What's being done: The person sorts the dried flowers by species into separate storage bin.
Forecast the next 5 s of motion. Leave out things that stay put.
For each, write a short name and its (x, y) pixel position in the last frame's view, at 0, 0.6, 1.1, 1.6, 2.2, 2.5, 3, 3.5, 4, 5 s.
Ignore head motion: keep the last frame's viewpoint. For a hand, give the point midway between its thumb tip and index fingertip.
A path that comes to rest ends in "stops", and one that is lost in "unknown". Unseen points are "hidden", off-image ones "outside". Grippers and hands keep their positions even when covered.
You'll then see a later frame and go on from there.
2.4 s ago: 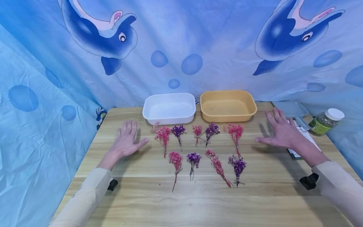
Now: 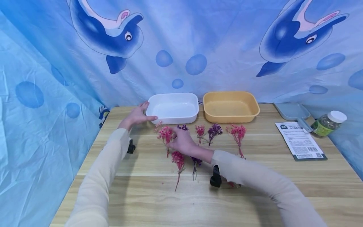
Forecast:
pink dried flower sprig with pale offshoot: (166, 136) (165, 136) (164, 136) (163, 136) (163, 137) (164, 140) (168, 137) (174, 129) (176, 119) (172, 105)
right hand: (164, 137) (160, 137) (161, 139) (162, 138) (160, 138) (159, 141) (164, 139) (172, 129) (176, 119) (172, 105)

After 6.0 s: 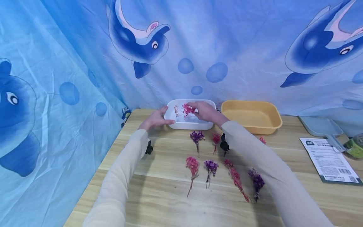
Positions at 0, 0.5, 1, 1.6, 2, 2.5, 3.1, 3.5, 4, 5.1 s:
pink dried flower sprig with pale offshoot: (188, 110) (185, 112) (190, 118) stops
right hand: (188, 109) (186, 110) (196, 103) (211, 127) (214, 140) (214, 140) (211, 143) (210, 144) (210, 146) (210, 140)

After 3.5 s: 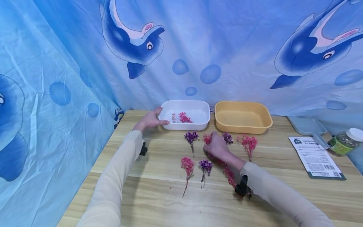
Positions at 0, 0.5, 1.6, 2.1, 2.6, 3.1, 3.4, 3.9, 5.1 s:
small pink dried flower sprig: (208, 140) (205, 141) (206, 138) (203, 128) (198, 119) (194, 113) (192, 112) (192, 112) (193, 119)
right hand: (204, 144) (205, 146) (204, 140) (203, 130) (197, 120) (193, 113) (191, 111) (190, 111) (219, 109)

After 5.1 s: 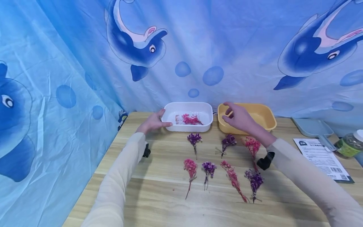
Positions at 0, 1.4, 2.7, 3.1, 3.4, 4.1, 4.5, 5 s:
bushy pink dried flower sprig: (252, 146) (252, 146) (254, 146) (255, 146) (257, 145) (254, 139) (244, 131) (232, 122)
right hand: (221, 110) (259, 148) (254, 148) (256, 149) (257, 148) (254, 142) (245, 134) (232, 124)

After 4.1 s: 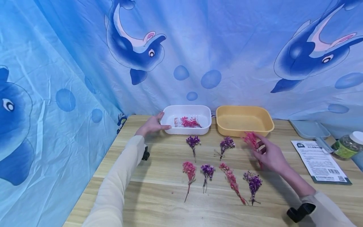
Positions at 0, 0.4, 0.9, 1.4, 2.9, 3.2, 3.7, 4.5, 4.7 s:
bushy pink dried flower sprig: (252, 141) (242, 133) (229, 124) (221, 114) (190, 104) (186, 106) (186, 116) stops
right hand: (252, 144) (243, 136) (230, 126) (221, 115) (191, 106) (187, 107) (191, 105) (205, 123) (204, 130)

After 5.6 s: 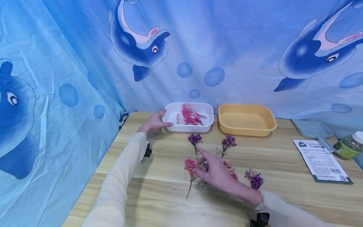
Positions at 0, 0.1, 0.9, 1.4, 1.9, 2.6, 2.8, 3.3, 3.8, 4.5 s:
long-stemmed pink dried flower sprig: (191, 168) (191, 168) (191, 168) (187, 166) (185, 165) (183, 167) (183, 168) (183, 163) (187, 153) (192, 130)
right hand: (192, 161) (190, 164) (186, 172) (183, 173) (181, 171) (182, 172) (181, 172) (181, 167) (187, 158) (193, 132)

